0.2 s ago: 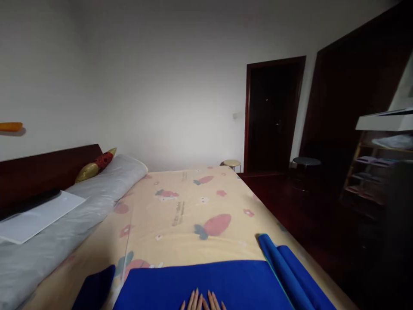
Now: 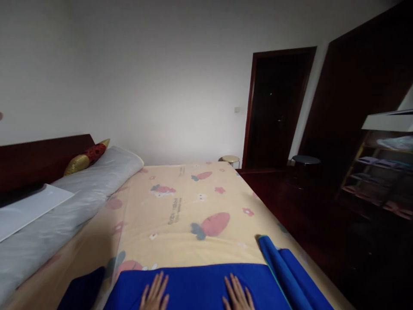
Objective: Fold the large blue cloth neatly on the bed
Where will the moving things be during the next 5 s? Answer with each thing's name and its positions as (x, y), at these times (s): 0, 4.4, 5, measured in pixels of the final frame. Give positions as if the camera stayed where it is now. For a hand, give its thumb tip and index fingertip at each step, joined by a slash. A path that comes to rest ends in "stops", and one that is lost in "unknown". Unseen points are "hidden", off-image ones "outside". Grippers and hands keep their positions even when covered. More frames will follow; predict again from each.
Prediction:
large blue cloth: (197, 288) outside outside
left hand: (161, 296)/(161, 281) (141, 288)/(138, 278) outside
right hand: (225, 298)/(224, 280) outside/(274, 307) outside

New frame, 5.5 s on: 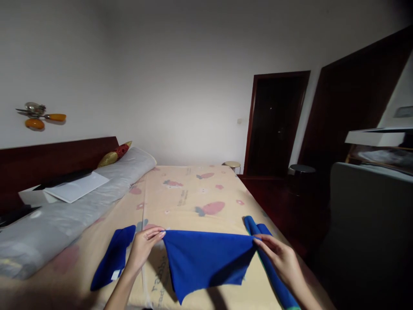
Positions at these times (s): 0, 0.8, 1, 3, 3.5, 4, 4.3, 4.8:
large blue cloth: (209, 260) (209, 272) (210, 269) (208, 267) (208, 269) (207, 274) (207, 271) (205, 276)
right hand: (255, 240)/(253, 238) (256, 244)/(257, 245) (257, 245)/(258, 247) (250, 304)/(245, 305) (226, 278)/(224, 275) (209, 280)/(205, 270) (211, 255)/(208, 247) (223, 241)/(224, 234)

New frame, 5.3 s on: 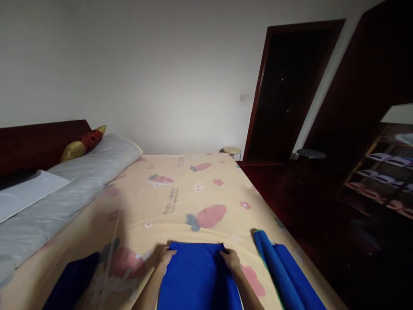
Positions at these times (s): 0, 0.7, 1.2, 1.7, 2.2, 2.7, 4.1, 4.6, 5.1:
large blue cloth: (199, 279) (201, 282) (201, 282) (201, 282) (201, 288) (202, 291) (204, 293) stops
left hand: (177, 245)/(175, 251) (192, 300)/(196, 281) outside outside outside outside outside outside outside
right hand: (222, 251)/(220, 252) (206, 296)/(200, 279) outside outside unknown

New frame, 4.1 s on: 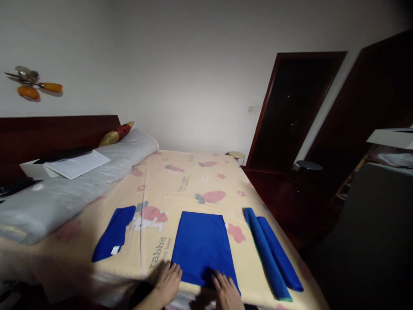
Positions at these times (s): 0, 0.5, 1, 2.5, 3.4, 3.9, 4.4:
left hand: (177, 284)/(182, 271) (195, 304)/(204, 287) (193, 303)/(204, 291) (190, 295)/(202, 276) (176, 287)/(187, 276) (168, 281)/(178, 270) (169, 274)/(176, 271)
right hand: (222, 293)/(210, 275) (216, 297)/(205, 283) (205, 300)/(198, 291) (229, 286)/(222, 273) (217, 297)/(208, 285) (230, 290)/(222, 278) unknown

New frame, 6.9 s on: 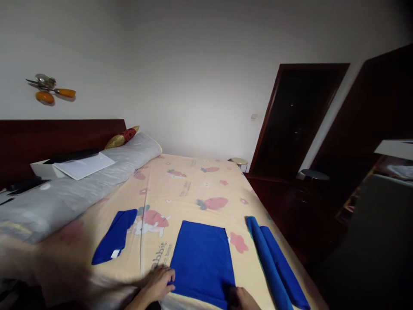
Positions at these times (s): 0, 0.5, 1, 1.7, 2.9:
left hand: (171, 287)/(173, 283) (168, 279)/(175, 275) (170, 288)/(181, 280) (181, 300)/(198, 285) (172, 283)/(182, 275)
right hand: (237, 309)/(230, 304) (237, 293)/(229, 279) (228, 301)/(222, 291) (212, 305)/(203, 288) (230, 291)/(223, 279)

